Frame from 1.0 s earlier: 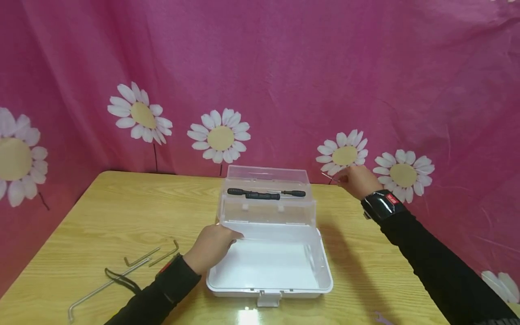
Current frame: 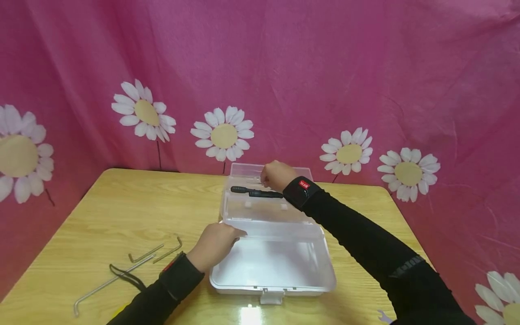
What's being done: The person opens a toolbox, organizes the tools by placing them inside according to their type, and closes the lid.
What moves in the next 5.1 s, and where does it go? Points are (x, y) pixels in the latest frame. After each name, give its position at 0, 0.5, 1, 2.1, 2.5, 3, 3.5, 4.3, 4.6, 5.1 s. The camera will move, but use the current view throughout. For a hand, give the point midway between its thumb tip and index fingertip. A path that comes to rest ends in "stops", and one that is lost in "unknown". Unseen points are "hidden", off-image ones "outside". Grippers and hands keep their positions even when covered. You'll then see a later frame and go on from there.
small silver wrench: (385, 317) (385, 317) (385, 317) (385, 317) (385, 317) (385, 317) (377, 309) (359, 278) (358, 278) (353, 271)
right hand: (266, 184) (263, 186) (261, 186) (305, 185) (340, 225) (370, 292) (378, 303) (365, 275) (365, 275) (360, 267)

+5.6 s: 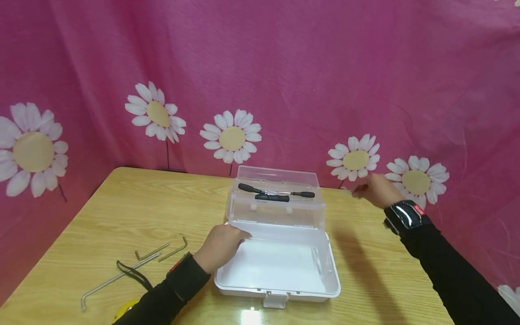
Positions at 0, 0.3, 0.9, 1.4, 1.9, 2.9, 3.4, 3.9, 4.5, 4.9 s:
small silver wrench: (350, 191) (312, 162) (277, 175) (274, 180) (276, 181) hidden hidden hidden hidden hidden
short brass-colored hex key: (175, 250) (175, 250) (175, 250) (175, 250) (175, 250) (175, 250) (175, 250) (178, 246) (182, 242) (183, 242)
left hand: (251, 236) (251, 235) (251, 235) (251, 235) (252, 235) (251, 234) (252, 235) (207, 221) (183, 245) (182, 244)
right hand: (351, 194) (314, 164) (282, 174) (279, 180) (281, 181) (302, 181) (331, 229) (329, 248) (326, 250) (326, 251)

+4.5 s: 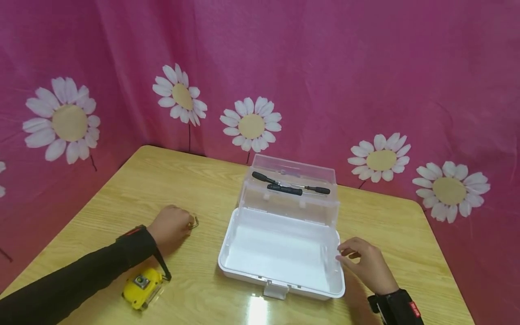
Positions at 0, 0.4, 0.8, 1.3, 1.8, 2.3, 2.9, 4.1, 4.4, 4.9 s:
short brass-colored hex key: (194, 223) (196, 223) (199, 211) (278, 207) (314, 230) (315, 232) (304, 230) stops
left hand: (195, 226) (195, 225) (203, 214) (275, 212) (314, 226) (320, 228) (303, 220) (174, 220) (172, 224) (172, 224)

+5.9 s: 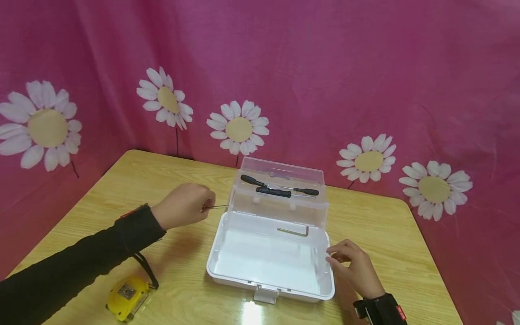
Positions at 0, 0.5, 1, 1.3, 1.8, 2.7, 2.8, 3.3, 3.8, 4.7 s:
medium metal hex key: (217, 207) (286, 221) (296, 227) (296, 228) (294, 227) stops
left hand: (215, 208) (278, 218) (295, 220) (296, 220) (293, 217) (213, 207) (198, 214) (165, 238) (166, 232) (136, 241)

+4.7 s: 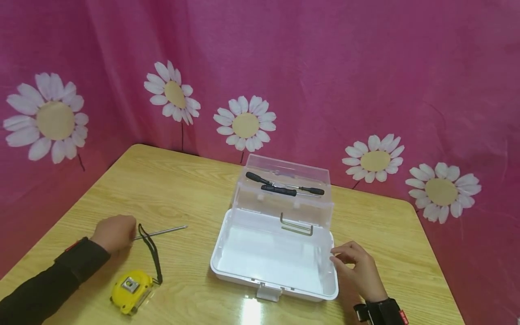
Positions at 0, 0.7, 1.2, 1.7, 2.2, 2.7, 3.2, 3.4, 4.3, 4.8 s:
long silver hex key: (145, 236) (154, 228) (167, 198) (245, 198) (288, 216) (290, 217) (293, 220) (293, 220) (288, 218) (288, 218)
left hand: (140, 235) (158, 226) (172, 199) (245, 196) (283, 206) (284, 210) (287, 211) (288, 212) (270, 198) (214, 201)

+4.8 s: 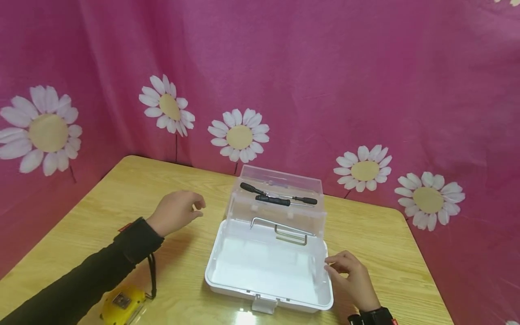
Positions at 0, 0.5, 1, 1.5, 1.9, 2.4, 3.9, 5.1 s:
yellow tape measure with black strap: (123, 307) (123, 307) (138, 297) (143, 293) (148, 289) (189, 252) (265, 226) (284, 261)
left hand: (209, 210) (178, 249) (155, 289) unknown

